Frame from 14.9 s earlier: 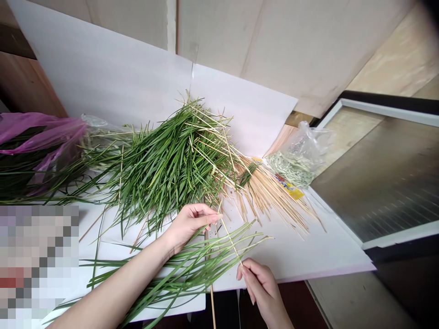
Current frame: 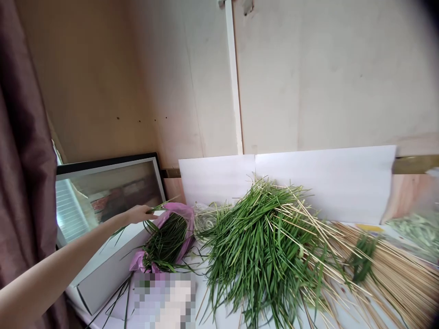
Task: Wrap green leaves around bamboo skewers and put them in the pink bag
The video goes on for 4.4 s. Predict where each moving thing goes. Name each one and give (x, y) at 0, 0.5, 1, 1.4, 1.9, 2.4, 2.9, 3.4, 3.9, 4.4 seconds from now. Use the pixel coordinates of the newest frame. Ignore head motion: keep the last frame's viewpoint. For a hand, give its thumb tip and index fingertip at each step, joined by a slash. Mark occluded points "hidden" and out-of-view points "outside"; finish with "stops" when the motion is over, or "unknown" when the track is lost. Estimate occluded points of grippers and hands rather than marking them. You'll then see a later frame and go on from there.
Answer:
small bunch of green leaves: hidden hidden (303, 282) outside outside outside stops
long green leaf: hidden hidden hidden hidden hidden hidden hidden (323, 308) (303, 282) (302, 281)

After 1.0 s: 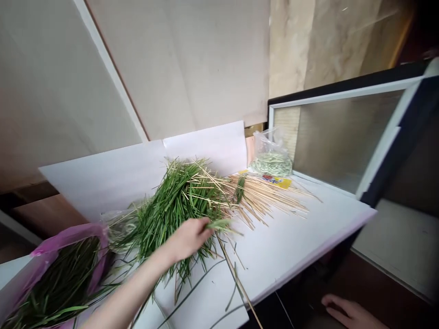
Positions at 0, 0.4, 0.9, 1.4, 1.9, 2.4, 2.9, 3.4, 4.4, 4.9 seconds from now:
small bunch of green leaves: (202, 228) (222, 256) (224, 260) (213, 267) stops
thin bamboo skewer: hidden hidden hidden (293, 207) (264, 258) (254, 252) (236, 249) stops
long green leaf: hidden hidden hidden hidden hidden (220, 236) (209, 228) stops
left hand: (214, 229)/(208, 238) (238, 255)/(241, 248) (237, 253)/(240, 255) (237, 247)/(236, 247) (224, 232)/(226, 242) (222, 231)/(222, 239) (210, 227)/(212, 235) (208, 227)/(209, 228) stops
right hand: (324, 305)/(324, 309) (340, 255)/(333, 252) (280, 208)/(282, 208) (285, 210)/(292, 215) (284, 276)/(304, 302) (268, 268)/(263, 275) (255, 263)/(268, 280) (258, 264)/(270, 283) stops

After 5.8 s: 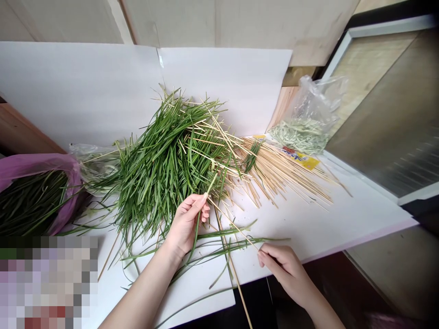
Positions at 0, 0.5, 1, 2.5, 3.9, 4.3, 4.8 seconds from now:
thin bamboo skewer: (235, 226) (236, 226) (239, 230) (236, 223) (243, 229) (247, 234) (241, 235)
long green leaf: (205, 196) (209, 197) (241, 240) hidden hidden hidden hidden
long green leaf: hidden hidden hidden (204, 191) (242, 239) hidden hidden
left hand: (208, 198)/(207, 202) (212, 199)/(209, 207) (251, 240)/(248, 246) (207, 196)/(209, 194) (244, 239)/(251, 243) (242, 232)/(250, 236) (240, 229)/(238, 232)
right hand: (259, 249)/(270, 270) (260, 249)/(270, 270) (260, 249)/(268, 268) (262, 250)/(270, 271) (262, 248)/(270, 269) (269, 257)/(275, 280) (266, 257)/(272, 281)

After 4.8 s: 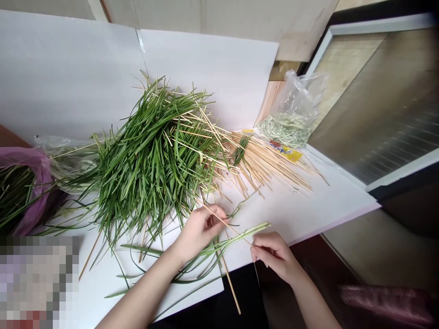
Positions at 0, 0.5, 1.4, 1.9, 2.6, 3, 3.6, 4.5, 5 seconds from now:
thin bamboo skewer: (229, 226) (225, 222) (226, 221) (226, 221) stops
long green leaf: hidden hidden hidden (198, 202) (195, 191) stops
left hand: (228, 221)/(226, 223) (195, 214)/(198, 209) (218, 211)/(224, 209) (201, 194)/(206, 196) (197, 192)/(199, 191) (195, 192)/(197, 191) (198, 191)/(198, 195) stops

